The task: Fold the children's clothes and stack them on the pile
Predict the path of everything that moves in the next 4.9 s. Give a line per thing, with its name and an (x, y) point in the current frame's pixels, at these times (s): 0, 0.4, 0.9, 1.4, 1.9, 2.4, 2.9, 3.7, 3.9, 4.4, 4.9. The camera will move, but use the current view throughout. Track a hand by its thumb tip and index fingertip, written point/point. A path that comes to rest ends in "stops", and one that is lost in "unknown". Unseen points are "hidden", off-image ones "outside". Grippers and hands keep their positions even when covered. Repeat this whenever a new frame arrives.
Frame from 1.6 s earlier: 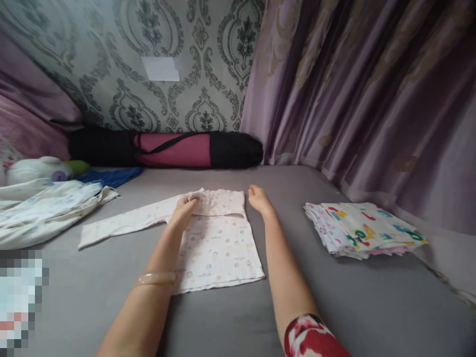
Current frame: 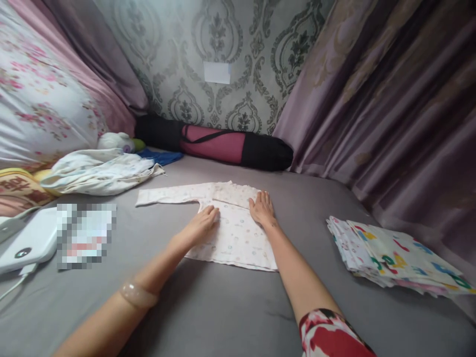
left hand: (217, 222)/(221, 212) (215, 228)/(219, 218) (216, 229)/(218, 217) (180, 198)/(181, 196) unknown
right hand: (251, 200)/(260, 193) (232, 198)/(236, 188) (219, 195)/(223, 187) (209, 194)/(213, 185) (203, 195)/(209, 185) (195, 199)/(208, 184) (206, 190)/(212, 181) (244, 190)/(244, 187) (249, 194)/(249, 186) (255, 198)/(253, 191) (241, 195)/(238, 187)

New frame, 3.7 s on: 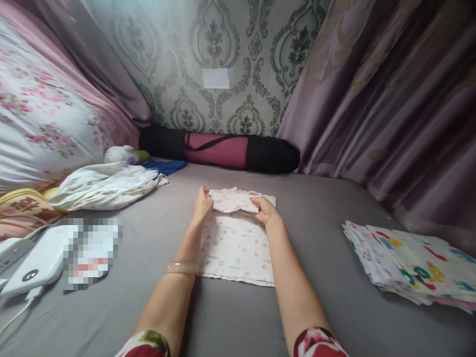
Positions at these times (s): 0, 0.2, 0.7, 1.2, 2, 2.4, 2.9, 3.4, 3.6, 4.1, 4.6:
left hand: (207, 194)/(206, 185) (214, 197)/(211, 187) (223, 202)/(220, 194) (232, 202)/(231, 194) (229, 203)/(220, 193) (223, 203)/(217, 193) (218, 216)/(218, 204) (215, 216)/(211, 201) (215, 216)/(211, 202) (210, 215)/(209, 200) (208, 212)/(212, 199)
right hand: (249, 197)/(250, 194) (255, 200)/(255, 192) (262, 204)/(260, 197) (247, 202)/(243, 193) (248, 207)/(258, 199) (252, 205)/(261, 199) (248, 202)/(253, 193) (228, 199)/(232, 189) (227, 199)/(232, 190) (217, 198)/(222, 190) (210, 201)/(212, 191)

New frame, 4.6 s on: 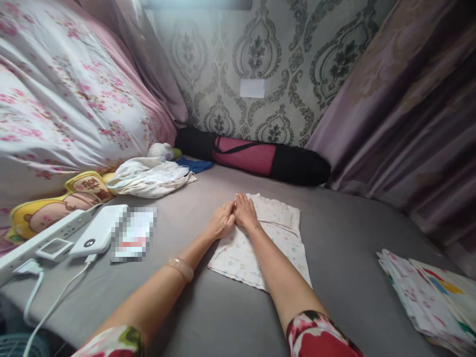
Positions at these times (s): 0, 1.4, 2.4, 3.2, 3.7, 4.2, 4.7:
left hand: (232, 215)/(237, 202) (240, 221)/(242, 209) (262, 267)/(261, 240) (224, 280)/(237, 256) (206, 273)/(214, 271) (212, 264)/(215, 265) (217, 263)/(218, 257)
right hand: (234, 204)/(236, 195) (284, 225)/(289, 212) (265, 260)/(264, 238) (308, 340)/(289, 302) (323, 321)/(309, 299) (322, 306)/(303, 296) (315, 303)/(305, 294)

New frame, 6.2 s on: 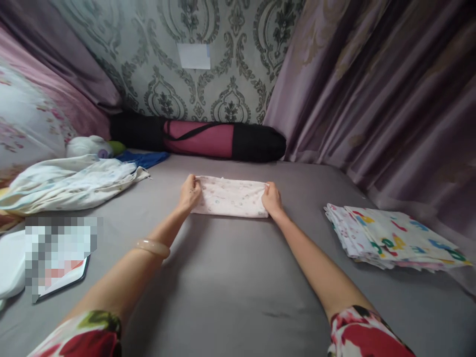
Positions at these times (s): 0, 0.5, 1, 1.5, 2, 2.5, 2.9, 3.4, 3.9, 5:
left hand: (197, 181)/(200, 183) (203, 182)/(202, 182) (199, 190)/(195, 188) (221, 191)/(221, 183) (228, 196)/(227, 186) (225, 191)/(224, 182) (224, 193)/(223, 183) (223, 192)/(220, 183) (215, 191)/(212, 183) (223, 194)/(222, 185)
right hand: (267, 188)/(263, 183) (262, 187)/(264, 188) (266, 192)/(266, 199) (240, 191)/(239, 183) (231, 197)/(229, 185) (230, 194)/(228, 183) (228, 195)/(227, 184) (234, 193)/(235, 183) (243, 191)/(247, 182) (232, 194)/(233, 183)

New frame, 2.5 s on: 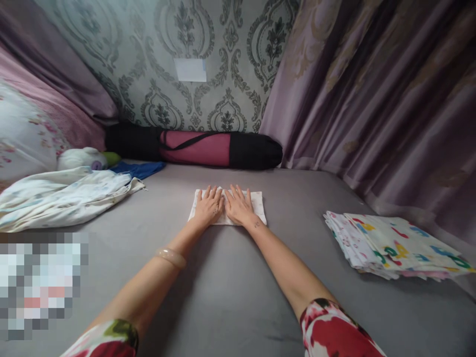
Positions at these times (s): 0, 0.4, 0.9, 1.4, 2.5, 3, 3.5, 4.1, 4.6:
left hand: (222, 201)/(221, 191) (222, 202)/(220, 193) (220, 202)/(217, 193) (212, 201)/(209, 192) (220, 204)/(219, 194) (221, 197)/(224, 191) (223, 203)/(222, 194) (216, 200)/(217, 193) unknown
right hand: (227, 203)/(225, 192) (226, 205)/(224, 193) (232, 203)/(233, 192) (241, 200)/(245, 191) (230, 203)/(231, 192) (226, 200)/(225, 190) (230, 203)/(233, 191) (238, 202)/(238, 192) (250, 198)/(249, 193)

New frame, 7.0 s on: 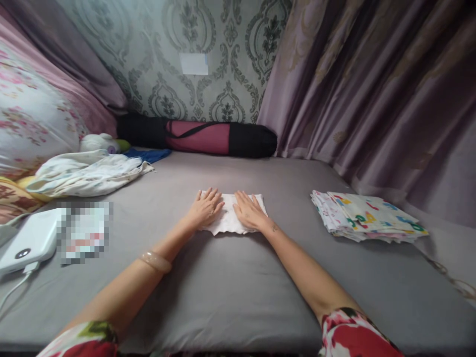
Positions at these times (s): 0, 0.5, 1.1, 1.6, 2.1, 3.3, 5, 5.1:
left hand: (222, 205)/(222, 196) (217, 204)/(214, 195) (203, 201)/(205, 193) (194, 195)/(197, 189) (191, 194)/(196, 189) (218, 206)/(219, 198) (201, 204)/(195, 207) unknown
right hand: (234, 206)/(235, 195) (240, 206)/(243, 195) (241, 206)/(245, 194) (220, 212)/(226, 199) (207, 213)/(212, 199) (225, 205)/(227, 195) (262, 216)/(261, 217) (262, 218)/(260, 216)

